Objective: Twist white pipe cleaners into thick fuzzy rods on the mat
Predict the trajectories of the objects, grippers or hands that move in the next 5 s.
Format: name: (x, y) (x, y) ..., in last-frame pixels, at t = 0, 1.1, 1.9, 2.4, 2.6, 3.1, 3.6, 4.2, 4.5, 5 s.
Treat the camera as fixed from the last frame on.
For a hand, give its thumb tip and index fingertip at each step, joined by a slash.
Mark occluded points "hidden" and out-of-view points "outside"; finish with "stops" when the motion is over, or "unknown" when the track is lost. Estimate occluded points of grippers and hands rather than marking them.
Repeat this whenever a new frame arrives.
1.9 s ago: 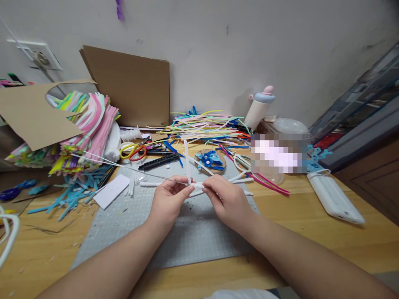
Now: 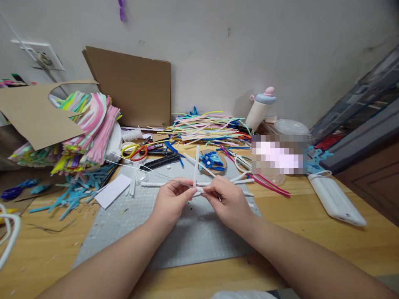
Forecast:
left hand: (200, 189)/(195, 184) (200, 190)/(194, 186) (200, 192)/(194, 188) (193, 183)/(191, 180) (195, 184)/(192, 180) (198, 187)/(193, 183) (193, 182)/(193, 179) (199, 189)/(195, 191) (194, 183)/(196, 189) (196, 186)/(194, 182)

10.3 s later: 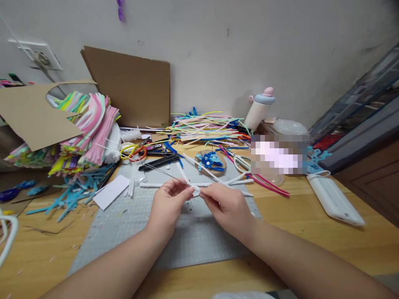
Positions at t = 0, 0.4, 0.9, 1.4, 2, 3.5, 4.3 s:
left hand: (197, 188)/(190, 184) (195, 187)/(189, 187) (189, 180)/(191, 183) (192, 183)/(194, 185) (189, 181)/(193, 183) (192, 184)/(187, 184) (194, 186)/(192, 182)
right hand: (205, 196)/(198, 197) (203, 197)/(199, 197) (198, 192)/(200, 194) (200, 191)/(198, 196) (197, 195)/(204, 197) (198, 198)/(200, 194) (201, 196)/(197, 197)

